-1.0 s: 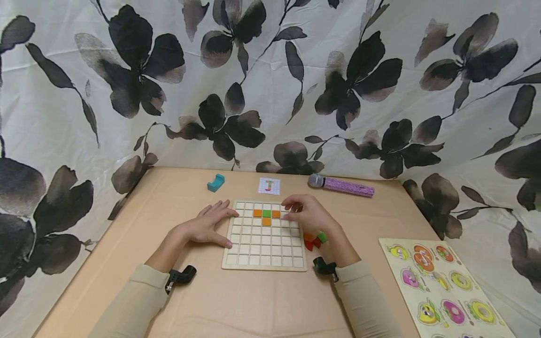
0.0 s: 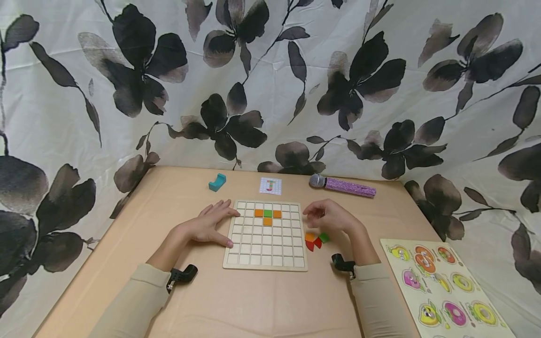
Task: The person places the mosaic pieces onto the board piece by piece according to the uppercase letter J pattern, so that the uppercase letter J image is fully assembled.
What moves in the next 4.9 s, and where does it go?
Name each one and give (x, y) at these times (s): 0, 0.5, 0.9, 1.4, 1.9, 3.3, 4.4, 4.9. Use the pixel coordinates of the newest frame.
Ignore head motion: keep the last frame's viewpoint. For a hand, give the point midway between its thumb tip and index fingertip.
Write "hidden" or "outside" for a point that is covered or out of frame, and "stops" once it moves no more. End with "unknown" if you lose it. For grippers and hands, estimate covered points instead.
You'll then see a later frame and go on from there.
green square tile: (324, 238) (324, 238) (324, 237) (322, 236) (321, 232) (310, 218) (292, 215) (283, 215)
right hand: (305, 221) (311, 230) (317, 237) (318, 240) (318, 236) (309, 215) (293, 216) (283, 216)

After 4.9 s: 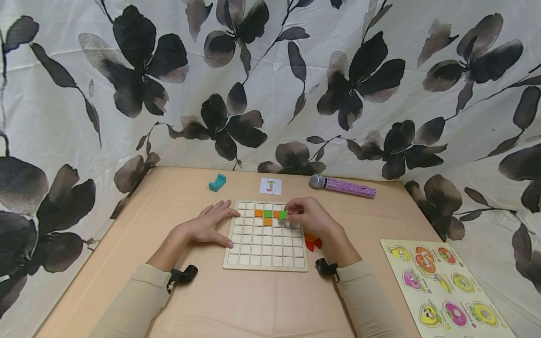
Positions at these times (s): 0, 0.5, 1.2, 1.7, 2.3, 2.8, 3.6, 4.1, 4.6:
green square tile: (283, 215) (275, 218) (272, 221) (267, 225) stops
right hand: (283, 216) (276, 221) (271, 224) (266, 229) (267, 232) (267, 233) (269, 224) (281, 215) (294, 216)

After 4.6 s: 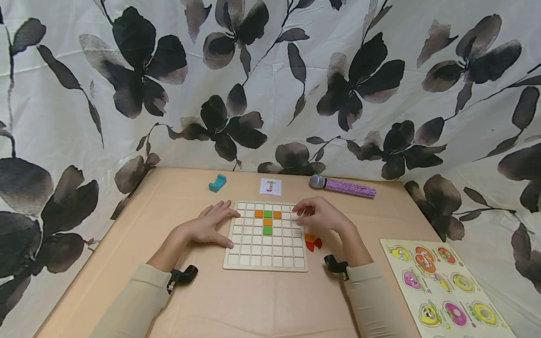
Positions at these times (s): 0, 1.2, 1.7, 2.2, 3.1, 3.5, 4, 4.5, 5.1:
orange square tile: (310, 238) (310, 238) (309, 238) (309, 238) (309, 234) (307, 229) (297, 226) (288, 223) (276, 225)
right hand: (294, 218) (308, 237) (308, 239) (308, 239) (306, 234) (304, 230) (297, 226) (288, 225) (277, 228)

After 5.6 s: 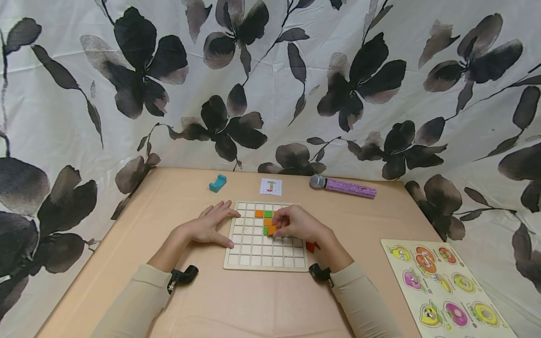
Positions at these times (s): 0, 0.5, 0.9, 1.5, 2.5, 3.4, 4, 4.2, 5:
right hand: (272, 233) (271, 237) (270, 240) (270, 243) (268, 243) (272, 234) (294, 221) (299, 219) (314, 235)

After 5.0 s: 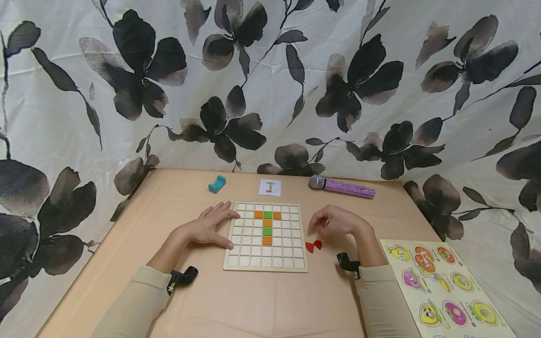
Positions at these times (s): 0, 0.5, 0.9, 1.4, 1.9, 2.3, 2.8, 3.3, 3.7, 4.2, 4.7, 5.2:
red quarter-circle tile: (318, 244) (317, 244) (317, 243) (315, 234) (315, 231) (314, 232) (312, 229) (302, 225) (293, 227) (283, 231) (275, 236) (270, 241)
right hand: (313, 235) (315, 246) (315, 248) (313, 239) (311, 235) (311, 236) (309, 232) (299, 228) (291, 230) (281, 234) (272, 238) (267, 245)

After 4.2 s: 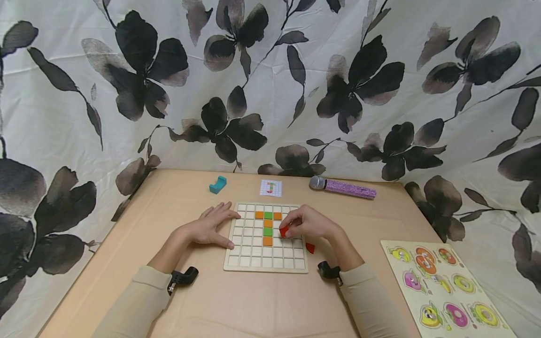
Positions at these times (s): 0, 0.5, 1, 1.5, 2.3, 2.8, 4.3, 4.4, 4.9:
red quarter-circle tile: (284, 231) (276, 237) (270, 241) (269, 247) stops
right hand: (282, 234) (273, 239) (268, 245) (265, 250) (266, 253) (264, 253) (268, 241) (271, 238) (288, 229)

